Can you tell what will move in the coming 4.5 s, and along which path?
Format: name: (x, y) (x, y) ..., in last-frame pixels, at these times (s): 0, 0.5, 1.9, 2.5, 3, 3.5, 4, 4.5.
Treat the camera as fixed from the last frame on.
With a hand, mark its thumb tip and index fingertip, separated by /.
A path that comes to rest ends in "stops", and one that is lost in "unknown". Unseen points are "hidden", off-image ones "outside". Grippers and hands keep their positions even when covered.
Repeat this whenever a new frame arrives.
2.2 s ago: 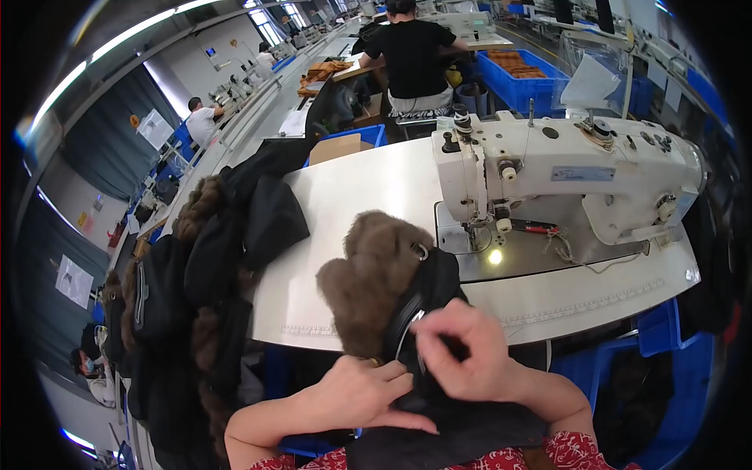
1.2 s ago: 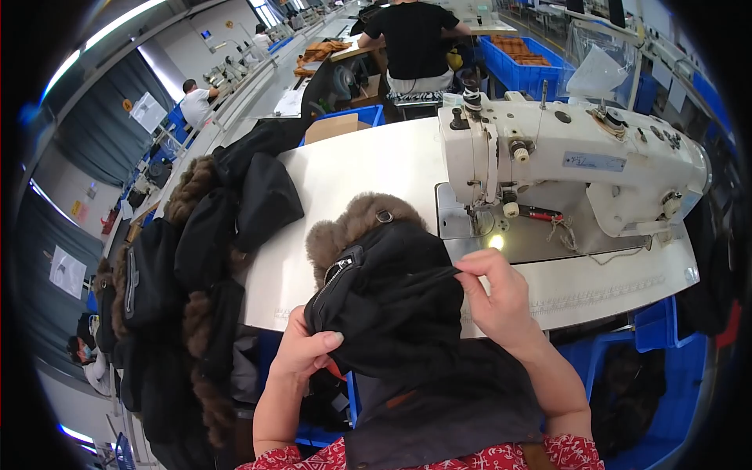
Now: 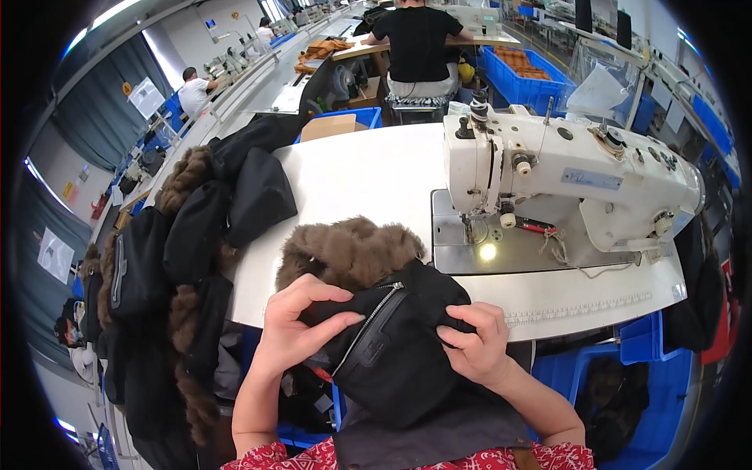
black bag with brown fur trim: (382, 317) (390, 327) (358, 265) (356, 264) (359, 264) (356, 267) stops
left hand: (352, 318)/(345, 285) (355, 313)/(360, 291) (359, 196)/(353, 181) (366, 226)/(357, 215) (349, 226)/(350, 204) (338, 235)/(345, 198) (330, 236)/(333, 200) (326, 241)/(325, 201)
right hand: (444, 331)/(447, 330) (393, 316)/(381, 279) (388, 227)/(379, 220) (387, 221)/(379, 206) (385, 209)/(381, 198) (373, 232)/(356, 212) (356, 226)/(347, 212) (353, 231)/(348, 213)

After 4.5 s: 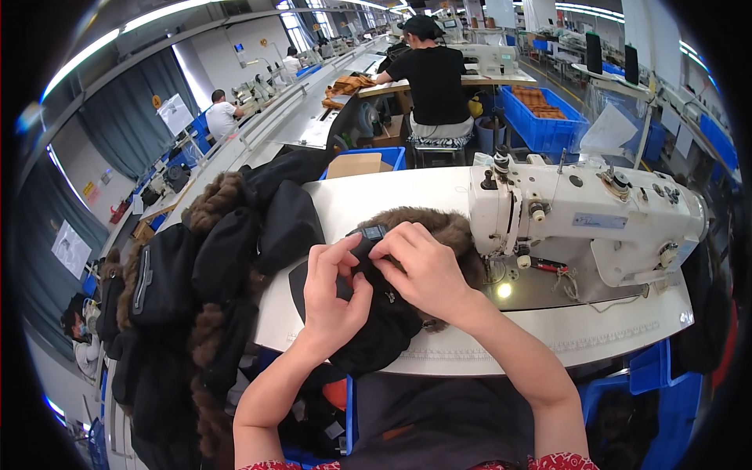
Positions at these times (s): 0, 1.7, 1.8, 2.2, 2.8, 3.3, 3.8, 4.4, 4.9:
black bag with brown fur trim: (383, 303) (388, 302) (387, 304) (389, 304) (400, 334) (420, 344) (442, 349) stops
left hand: (357, 276)/(361, 240) (367, 283)/(371, 253) (364, 280)/(366, 249) (357, 257)/(365, 230) (360, 308)/(368, 313) (386, 378)/(379, 364) (406, 363)/(410, 348) (428, 337)/(443, 317) (432, 325)/(439, 315)
right hand: (383, 268)/(380, 252) (384, 257)/(392, 248) (381, 260)/(388, 251) (375, 283)/(378, 251) (424, 344)/(405, 306) (427, 359)/(421, 321) (439, 371)/(443, 345) (449, 344)/(448, 326) (445, 329)/(450, 293)

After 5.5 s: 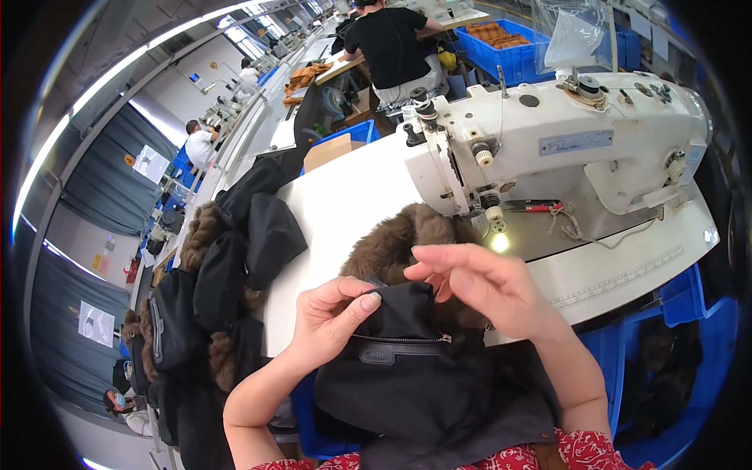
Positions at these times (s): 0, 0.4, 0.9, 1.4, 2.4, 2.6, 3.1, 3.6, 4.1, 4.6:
black bag with brown fur trim: (405, 333) (406, 334) (409, 334) (418, 344) (424, 343) (421, 346) (418, 353) (429, 348) (413, 352) (398, 356)
left hand: (373, 300)/(379, 293) (377, 299)/(385, 293) (394, 304)/(393, 292) (391, 340)/(384, 307) (355, 397)/(395, 383) (367, 403)/(393, 384) (384, 411)/(371, 400) (381, 392)/(391, 373) (379, 343)/(395, 309) (393, 327)/(404, 322)
right hand: (444, 291)/(418, 258) (425, 295)/(408, 284) (413, 285)/(408, 278) (391, 320)/(383, 304) (424, 371)/(427, 350) (424, 373)/(427, 353) (430, 381)/(439, 360) (420, 381)/(421, 361) (411, 351)/(418, 340) (431, 333)/(417, 310)

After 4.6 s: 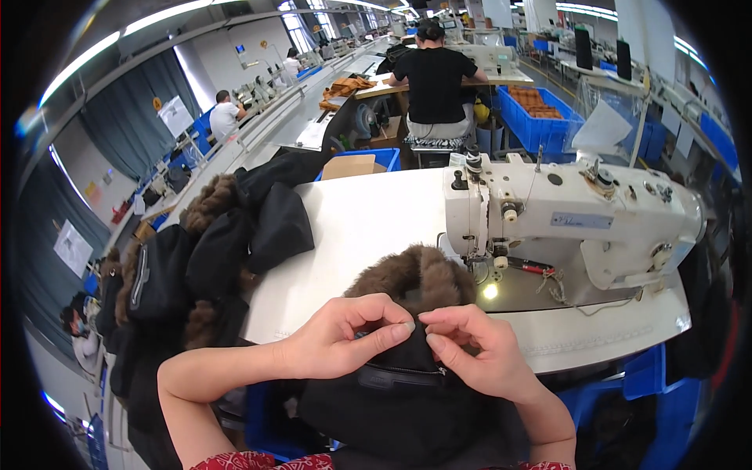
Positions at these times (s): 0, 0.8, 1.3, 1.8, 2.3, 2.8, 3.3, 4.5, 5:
black bag with brown fur trim: (399, 362) (395, 370) (394, 369) (398, 367) (408, 359) (351, 391) (362, 385) (375, 357) (383, 325)
left hand: (404, 334)/(411, 333) (415, 347)/(423, 334) (419, 352)/(428, 336) (411, 357)/(422, 342) (403, 329)/(402, 321) (315, 315)/(308, 307) (440, 292)/(435, 287) (395, 312)/(410, 300) (336, 252)/(337, 253)
right hand: (433, 347)/(426, 325) (446, 333)/(435, 323) (449, 336)/(442, 327) (446, 354)/(433, 337) (421, 372)/(434, 360) (329, 394)/(339, 376) (423, 327)/(390, 345) (458, 366)/(441, 335) (452, 339)/(445, 328)

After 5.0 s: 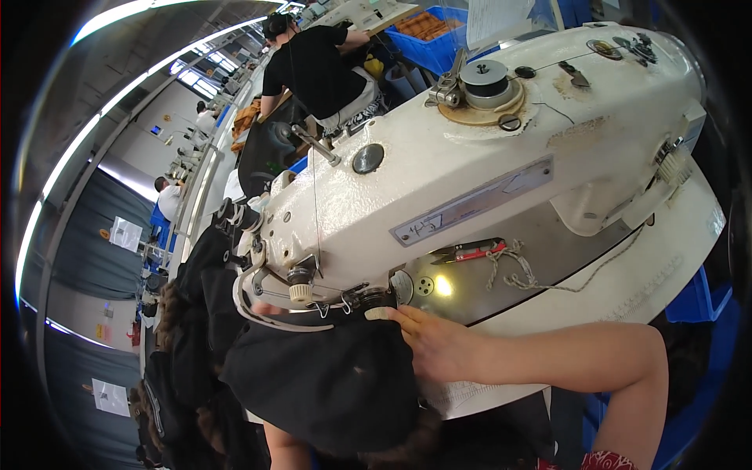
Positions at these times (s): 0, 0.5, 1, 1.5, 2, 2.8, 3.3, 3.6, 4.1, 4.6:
black bag with brown fur trim: (329, 378) (367, 387) (374, 404) (371, 403) (359, 411) (329, 458) (331, 469) outside outside (331, 461)
left hand: (260, 326)/(263, 325) (369, 402)/(351, 382) (379, 346)/(382, 349) (387, 326)/(382, 309) (384, 327)/(382, 304) (307, 384)/(315, 377) (305, 400)/(310, 390) (311, 400)/(310, 391) (304, 401)/(307, 393) (321, 374)/(324, 364)
right hand: (410, 364)/(403, 351) (415, 366)/(387, 341) (431, 360)/(407, 330) (429, 367)/(411, 335) (416, 381)/(403, 351) (342, 431)/(347, 413) (338, 437)/(352, 424) (340, 435)/(349, 408) (352, 461)/(347, 428) (357, 423)/(372, 420)

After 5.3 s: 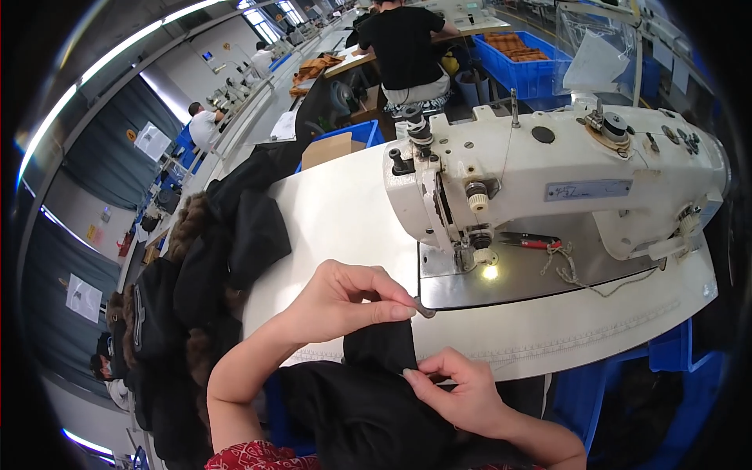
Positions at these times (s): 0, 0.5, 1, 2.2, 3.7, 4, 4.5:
black bag with brown fur trim: (370, 405) (376, 405) (370, 407) (371, 408) (373, 405) (387, 374) (406, 368)
left hand: (405, 314)/(412, 306) (398, 318)/(410, 306) (392, 314)/(407, 295) (394, 322)/(404, 318) (400, 294)/(408, 295) (440, 272)/(443, 270) (453, 280)/(448, 273)
right hand: (412, 377)/(418, 372) (413, 339)/(406, 330) (402, 356)/(403, 344) (414, 360)/(415, 348) (408, 358)/(410, 361) (433, 319)/(439, 329) (455, 331)/(457, 312)

